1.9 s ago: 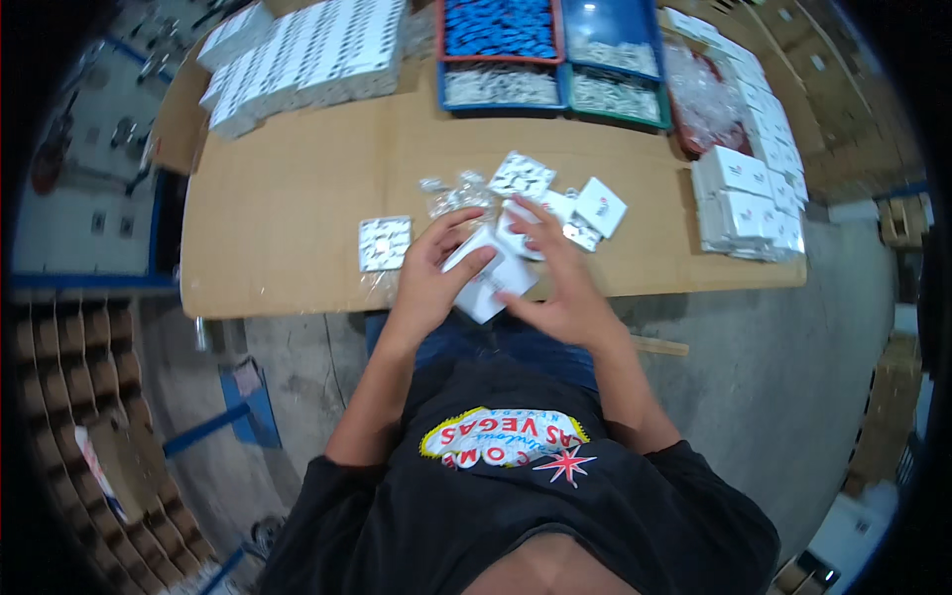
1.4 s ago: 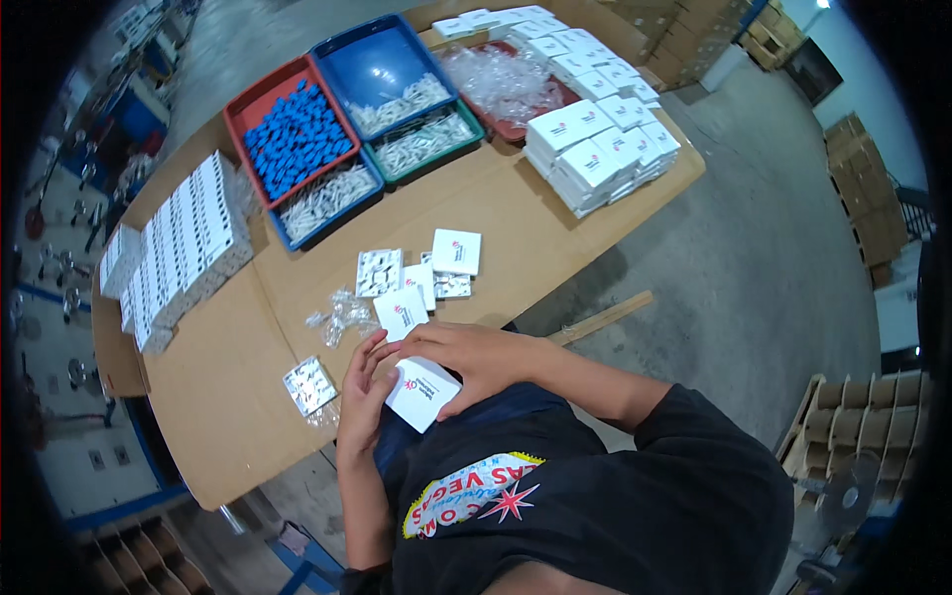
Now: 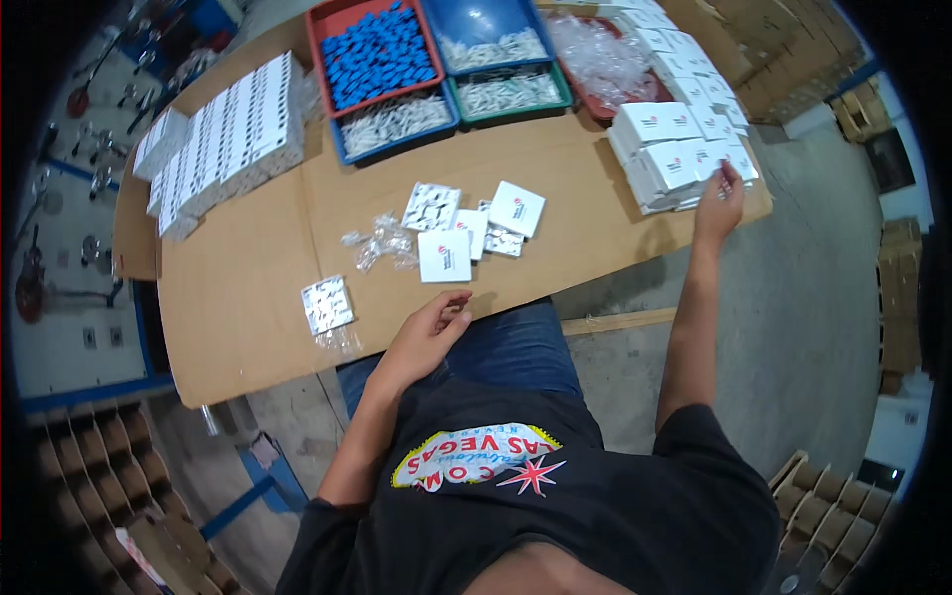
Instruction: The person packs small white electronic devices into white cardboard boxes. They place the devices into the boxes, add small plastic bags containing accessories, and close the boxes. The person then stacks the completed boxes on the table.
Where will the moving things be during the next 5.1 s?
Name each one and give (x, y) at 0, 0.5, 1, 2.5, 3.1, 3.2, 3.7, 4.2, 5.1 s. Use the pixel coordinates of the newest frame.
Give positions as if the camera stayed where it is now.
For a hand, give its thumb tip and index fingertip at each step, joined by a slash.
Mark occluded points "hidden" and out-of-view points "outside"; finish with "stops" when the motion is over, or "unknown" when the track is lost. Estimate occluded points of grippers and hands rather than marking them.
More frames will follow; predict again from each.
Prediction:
white square lid with logo: (516, 208) (522, 217) (569, 195) (440, 257) (441, 258) (442, 258) (395, 292) (386, 296) (395, 297)
white square tray with compartments: (503, 238) (502, 215) (555, 191) (376, 296) (376, 298) (376, 299) (368, 307) (363, 308) (365, 299)
left hand: (469, 317)/(470, 297) (464, 329)/(464, 306) (474, 303)/(480, 289) (336, 287)/(369, 242) (336, 286)/(373, 246) (335, 286)/(372, 247) (342, 296)/(371, 246) (347, 303)/(372, 248) (386, 290)/(374, 247)
right hand: (701, 171)/(714, 162) (511, 247)/(516, 195) (564, 216)/(569, 176) (476, 218)/(422, 230) (474, 221)/(418, 232) (473, 222)/(419, 232) (395, 318)/(392, 261) (388, 331)/(384, 269) (411, 338)/(386, 272)

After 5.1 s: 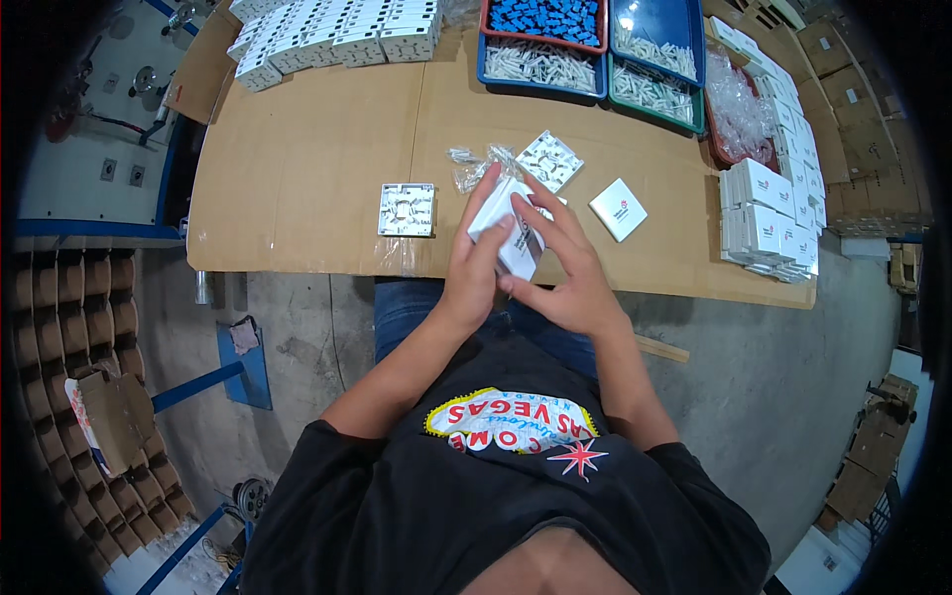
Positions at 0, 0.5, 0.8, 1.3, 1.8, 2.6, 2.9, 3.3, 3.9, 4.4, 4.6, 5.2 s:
white square lid with logo: (513, 231) (528, 236) (540, 197) (511, 197) (504, 210) (506, 239) (506, 246) (512, 240) (516, 215) (500, 226) (499, 225) (497, 234)
white square tray with compartments: (489, 219) (506, 252) (512, 238) (513, 241) (508, 244) (514, 265) (500, 268) (499, 265) (519, 252) (512, 254) (513, 253) (505, 258)
left hand: (507, 219)/(501, 171) (483, 194)/(536, 203) (474, 197)/(533, 202) (472, 198)/(528, 200) (470, 200)/(523, 203) (486, 219)/(529, 225) (477, 210)/(525, 218) (472, 198)/(525, 206) (483, 211)/(532, 217) (476, 213)/(520, 217) stops
right hand: (508, 278)/(519, 201) (525, 275)/(516, 205) (552, 198)/(526, 177) (525, 208)/(508, 195) (516, 221)/(500, 205) (515, 252)/(501, 234) (506, 269)/(500, 225) (508, 267)/(500, 216) (527, 218)/(515, 228) (512, 232)/(496, 224) (515, 233)/(500, 221) (509, 247)/(498, 224)

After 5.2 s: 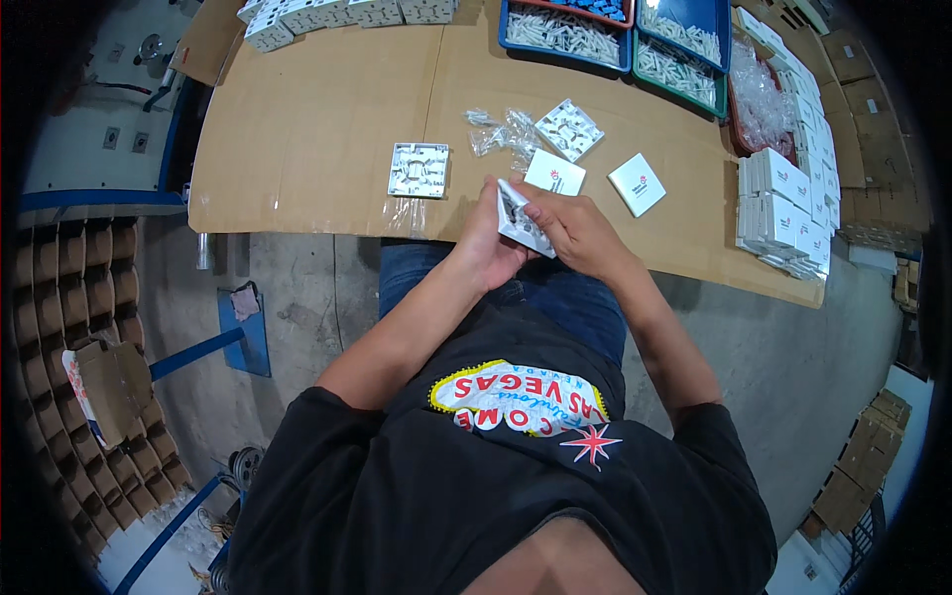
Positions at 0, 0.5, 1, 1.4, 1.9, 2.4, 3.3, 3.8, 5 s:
white square lid with logo: (515, 198) (510, 206) (533, 196) (567, 186) (549, 145) (581, 190) (586, 200) (656, 280) (823, 209)
white square tray with compartments: (521, 225) (499, 221) (520, 197) (543, 185) (531, 150) (563, 196) (555, 198) (562, 270) (819, 213)
left hand: (491, 176)/(535, 186) (478, 169)/(528, 175) (506, 161)/(537, 161) (530, 188)/(536, 163) (499, 169)/(499, 149) (541, 216)/(545, 170) (545, 208)/(546, 176) (564, 240)/(568, 203) (524, 202)/(530, 189)
right hand: (527, 211)/(516, 188) (516, 232)/(506, 185) (520, 242)/(528, 163) (560, 197)/(572, 165) (554, 202)/(568, 161) (558, 229)/(566, 186) (561, 213)/(585, 165) (587, 310)/(589, 234) (831, 214)/(838, 214)

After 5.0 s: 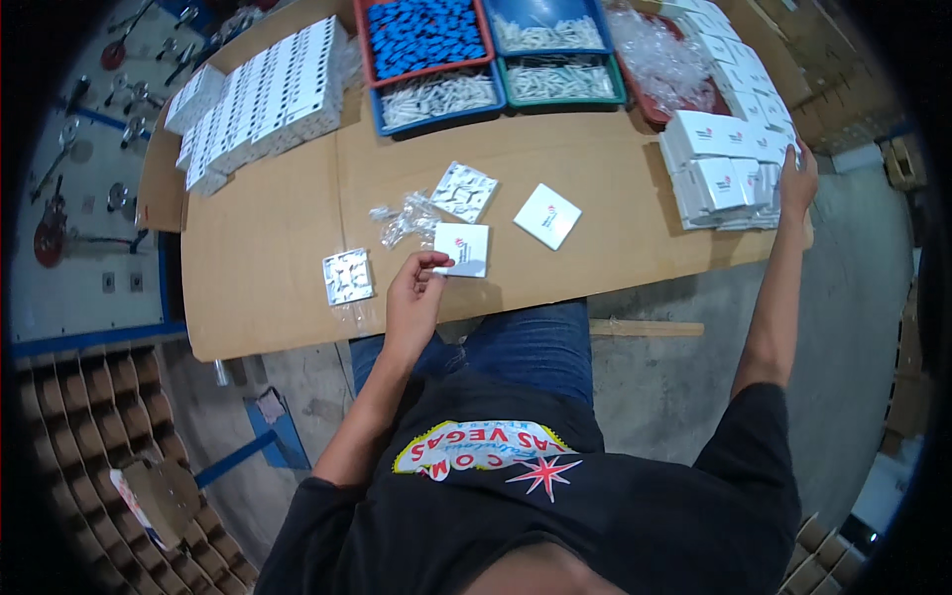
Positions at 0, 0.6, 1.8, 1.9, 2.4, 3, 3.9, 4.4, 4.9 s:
white square lid with logo: (547, 216) (554, 214) (446, 247) (435, 254) (416, 260) (412, 257) (422, 298) (408, 268) (445, 281)
white square tray with compartments: (464, 192) (476, 185) (434, 251) (423, 253) (410, 252) (411, 242) (433, 267) (421, 259) (454, 260)
left hand: (443, 276)/(447, 261) (486, 212)/(454, 168) (377, 229)/(440, 194) (373, 231)/(431, 194) (378, 237)/(425, 195) (376, 246)/(420, 195) (428, 295)/(450, 223) (391, 267)/(413, 213) (444, 283)/(416, 226)
right hand: (787, 146)/(796, 142) (553, 233)/(563, 196) (458, 275)/(473, 217) (444, 283)/(458, 225) (428, 292)/(434, 233) (429, 292)/(431, 234) (469, 258)/(469, 224) (455, 266)/(455, 238) (468, 286)/(469, 247)

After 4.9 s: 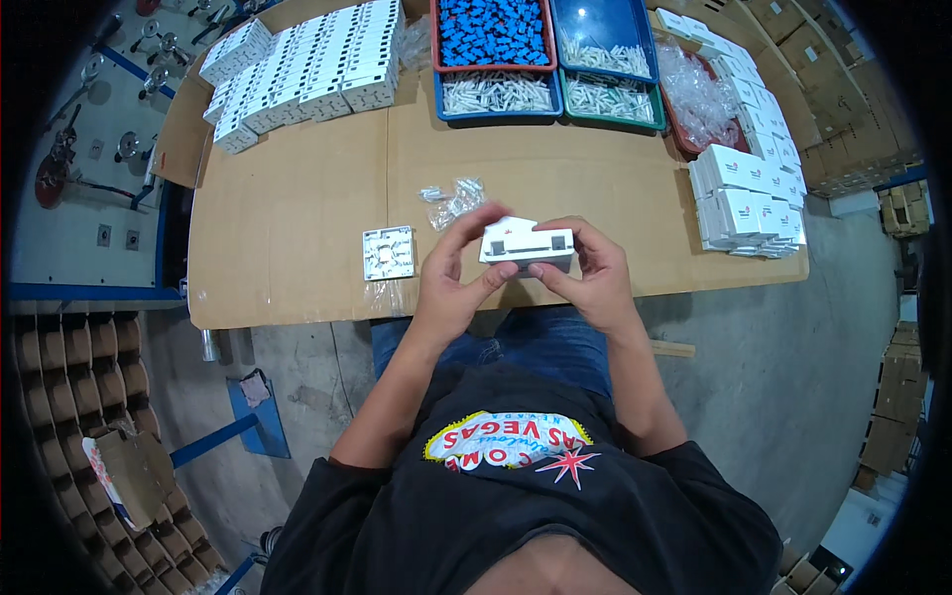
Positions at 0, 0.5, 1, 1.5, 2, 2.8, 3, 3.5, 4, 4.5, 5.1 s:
white square lid with logo: (528, 260) (538, 276) (526, 287) (560, 306) (807, 238) (794, 220) stops
white square tray with compartments: (527, 244) (537, 263) (529, 268) (550, 311) (801, 239) hidden hidden hidden hidden hidden hidden
white square lid with logo: (510, 226) (510, 226) (510, 226) (510, 226) (510, 226) (510, 226) (510, 226) (515, 238) (519, 222) (482, 242) (435, 259)
white square tray with compartments: (388, 253) (388, 253) (388, 253) (388, 253) (388, 253) (388, 253) (388, 253) (390, 253) (443, 262) (414, 261) (413, 263)
left hand: (514, 265)/(489, 207) (521, 279)/(524, 253) (518, 278)/(517, 238) (507, 280)/(515, 250) (505, 290)/(508, 273) (509, 296)/(507, 277) (504, 292)/(495, 287) (405, 279)/(371, 229) (451, 294)/(421, 221) (372, 243)/(412, 213) (389, 247)/(426, 208)
right hand: (535, 270)/(540, 233) (546, 284)/(545, 252) (537, 300)/(537, 241) (567, 336)/(558, 265) (797, 234)/(809, 243) (794, 239)/(798, 234) (651, 227)/(654, 212) (519, 262)/(522, 213) (559, 206)/(503, 190) (493, 240)/(471, 214) (436, 295)/(441, 234)

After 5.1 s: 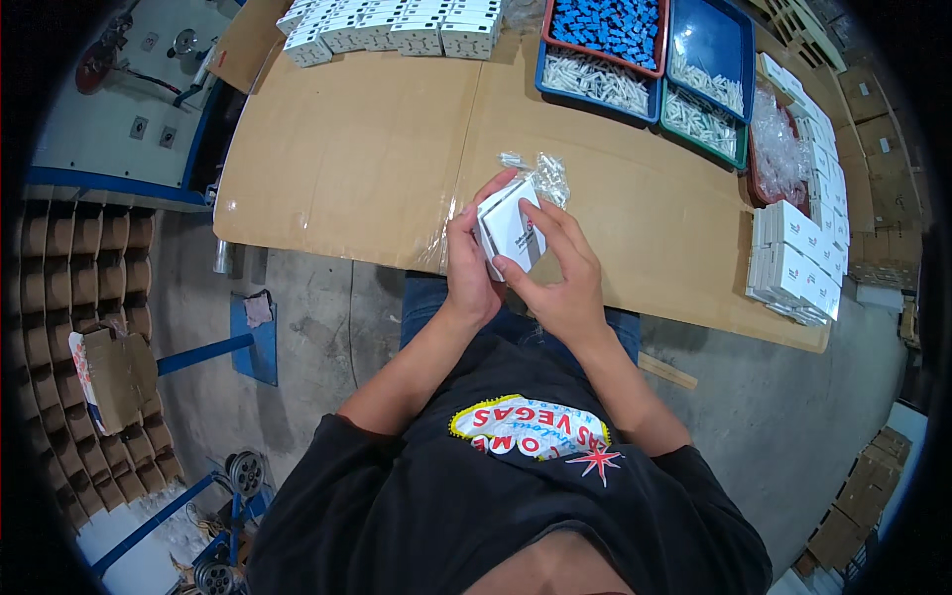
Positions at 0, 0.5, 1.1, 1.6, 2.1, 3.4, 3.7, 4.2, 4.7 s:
white square lid with logo: (513, 229) (515, 226) (552, 267) (513, 215) (534, 248) (785, 223) (840, 249) (837, 215) (832, 222)
white square tray with compartments: (489, 226) (498, 209) (545, 251) (514, 212) (542, 234) (785, 225) (838, 251) (834, 217) (830, 224)
left hand: (467, 203)/(512, 173) (497, 214)/(510, 173) (564, 273)/(568, 210) (500, 219)/(497, 180) (520, 246)/(522, 220) (534, 248)/(537, 225) (542, 266)/(545, 251) (536, 259)/(535, 257) (536, 255)/(537, 258)
right hand: (503, 265)/(527, 205) (503, 267)/(520, 208) (591, 199)/(564, 228) (530, 242)/(527, 216) (543, 265)/(545, 240) (767, 228)/(790, 222) (829, 240)/(845, 251) (825, 215)/(839, 220) (814, 220)/(833, 221)

